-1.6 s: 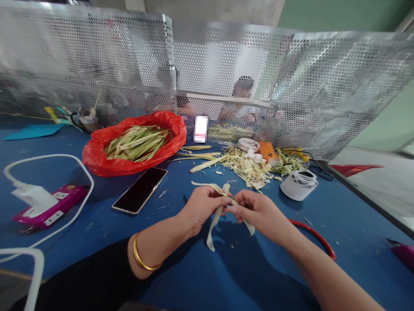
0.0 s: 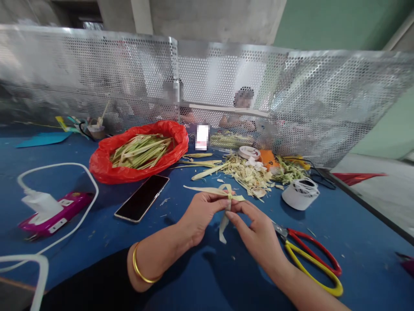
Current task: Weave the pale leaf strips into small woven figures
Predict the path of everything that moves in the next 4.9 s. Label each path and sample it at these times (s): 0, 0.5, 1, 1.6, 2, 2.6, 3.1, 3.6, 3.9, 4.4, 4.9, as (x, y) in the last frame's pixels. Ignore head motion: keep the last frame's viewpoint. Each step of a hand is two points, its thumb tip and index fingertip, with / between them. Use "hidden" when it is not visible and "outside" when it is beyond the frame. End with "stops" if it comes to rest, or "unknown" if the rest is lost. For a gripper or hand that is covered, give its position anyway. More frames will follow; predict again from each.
pale woven leaf strip figure: (229, 197) (230, 200) (228, 199) (232, 200) (242, 199) (237, 207) (233, 207) (228, 210) (232, 214) (233, 223) (226, 205)
left hand: (237, 200)/(237, 199) (240, 205)/(238, 201) (233, 196)/(233, 197) (235, 207)/(240, 203) (234, 207)/(243, 205) (244, 217)/(237, 214) (237, 207)/(236, 205) (237, 205)/(237, 211) (243, 214)/(243, 228) (240, 218)/(238, 232) (233, 202)/(235, 198)
right hand: (229, 211)/(229, 217) (232, 211)/(236, 225) (243, 202)/(243, 202) (235, 206)/(231, 204) (243, 198)/(244, 206) (237, 210)/(237, 216) (237, 207)/(238, 207) (243, 206)/(247, 217) (238, 202)/(237, 214) (234, 213)/(236, 218) (234, 225)/(221, 221)

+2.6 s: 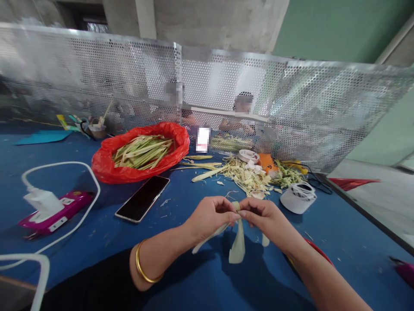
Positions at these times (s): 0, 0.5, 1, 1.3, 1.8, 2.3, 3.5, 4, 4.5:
pale woven leaf strip figure: (237, 209) (233, 208) (228, 212) (232, 215) (233, 224) (227, 207) (229, 209) (228, 206) (227, 209)
left hand: (244, 218)/(237, 215) (237, 208)/(236, 207) (237, 206)/(237, 212) (243, 216)/(243, 229) (240, 220)/(237, 233) (233, 203)/(235, 200) (237, 210)/(239, 209) (227, 199)/(233, 200) (225, 199)/(230, 198)
right hand: (237, 211)/(237, 218) (237, 209)/(238, 209) (242, 208)/(247, 218) (238, 204)/(237, 216) (235, 214)/(236, 220) (234, 226)/(222, 222) (220, 230)/(215, 231) (236, 203)/(235, 208) (232, 205)/(228, 208)

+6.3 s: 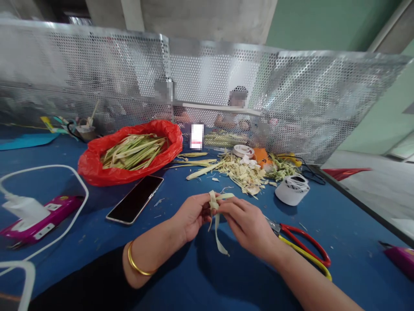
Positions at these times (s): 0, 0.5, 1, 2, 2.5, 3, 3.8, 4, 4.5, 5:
pale woven leaf strip figure: (215, 204) (213, 204) (217, 202) (229, 205) (228, 207) (217, 199) (222, 205) (225, 208) stops
left hand: (217, 196)/(221, 196) (216, 198)/(219, 197) (220, 193)/(224, 195) (232, 207)/(228, 207) (233, 205)/(227, 206) (224, 194)/(218, 195) (231, 202)/(227, 205) (233, 204)/(229, 206) (230, 207)/(228, 203) (230, 209)/(232, 205)
right hand: (227, 214)/(216, 215) (218, 220)/(209, 219) (231, 210)/(221, 213) (231, 199)/(236, 211) (233, 194)/(233, 208) (236, 208)/(222, 197) (238, 199)/(231, 205) (238, 194)/(238, 206) (232, 207)/(241, 216) (232, 206)/(242, 215)

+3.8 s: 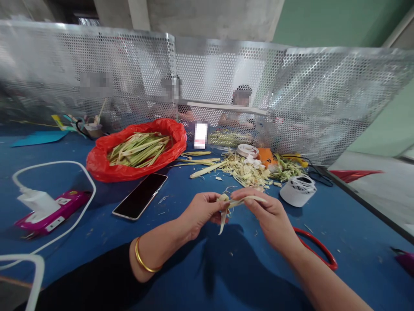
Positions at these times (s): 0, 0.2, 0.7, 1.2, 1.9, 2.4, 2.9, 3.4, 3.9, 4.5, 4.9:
pale woven leaf strip figure: (226, 204) (229, 207) (229, 205) (232, 206) (235, 222) (241, 236) (243, 242) (243, 229) (239, 221) (227, 203) (227, 198)
left hand: (235, 201)/(230, 204) (237, 203)/(232, 206) (234, 206)/(232, 202) (234, 208)/(236, 205) (235, 224)/(239, 227) (240, 245)/(238, 248) (239, 248)/(244, 255) (245, 239)/(245, 246) (249, 224)/(241, 235) (234, 205)/(232, 213) (232, 204)/(231, 206)
right hand: (243, 198)/(235, 204) (242, 194)/(242, 205) (236, 206)/(245, 215) (236, 205)/(246, 215) (232, 207)/(234, 211) (235, 204)/(238, 211) (235, 199)/(239, 207) (248, 188)/(251, 195) (247, 188)/(249, 195) (244, 191)/(246, 183) (242, 196)/(240, 205)

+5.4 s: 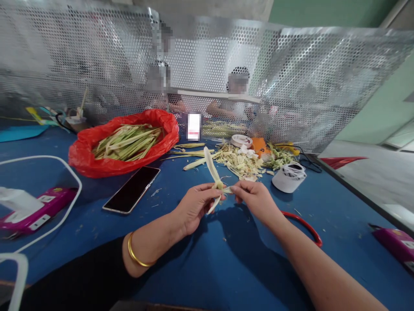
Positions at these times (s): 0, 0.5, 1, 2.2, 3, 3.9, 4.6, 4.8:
pale woven leaf strip figure: (220, 187) (217, 182) (216, 183) (215, 185) (215, 185) (220, 192) (223, 205) (224, 203)
left hand: (224, 193)/(225, 189) (219, 190)/(222, 181) (225, 191)/(222, 185) (224, 192)/(221, 183) (220, 182)/(219, 182) (223, 188)/(225, 190) (229, 208)/(225, 208) (232, 205)/(228, 206)
right hand: (230, 188)/(234, 201) (255, 180)/(252, 184) (221, 201)/(222, 207) (226, 198)/(225, 206) (230, 200)/(227, 208) (233, 187)/(234, 194) (229, 188)/(231, 192) (232, 184)/(231, 188)

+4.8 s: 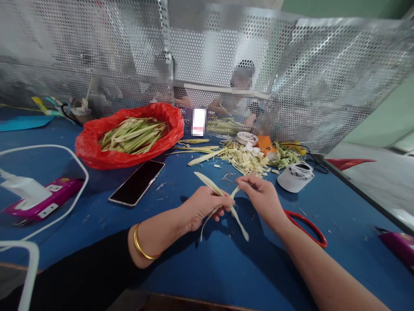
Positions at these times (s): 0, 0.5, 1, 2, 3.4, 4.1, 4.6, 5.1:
pale woven leaf strip figure: (229, 200) (238, 217) (239, 223) (231, 201) (225, 183) (223, 185) (221, 185) (230, 195)
left hand: (238, 202)/(233, 202) (244, 214)/(239, 226) (245, 222)/(242, 234) (239, 198)/(233, 204) (233, 186)/(232, 182) (234, 186)/(228, 186) (229, 183)/(224, 184) (235, 185)/(234, 197)
right hand: (238, 181)/(236, 184) (228, 196)/(232, 200) (229, 191)/(232, 197) (232, 186)/(240, 197) (227, 201)/(228, 211) (236, 192)/(232, 200) (240, 191)/(235, 198) (233, 184)/(231, 191)

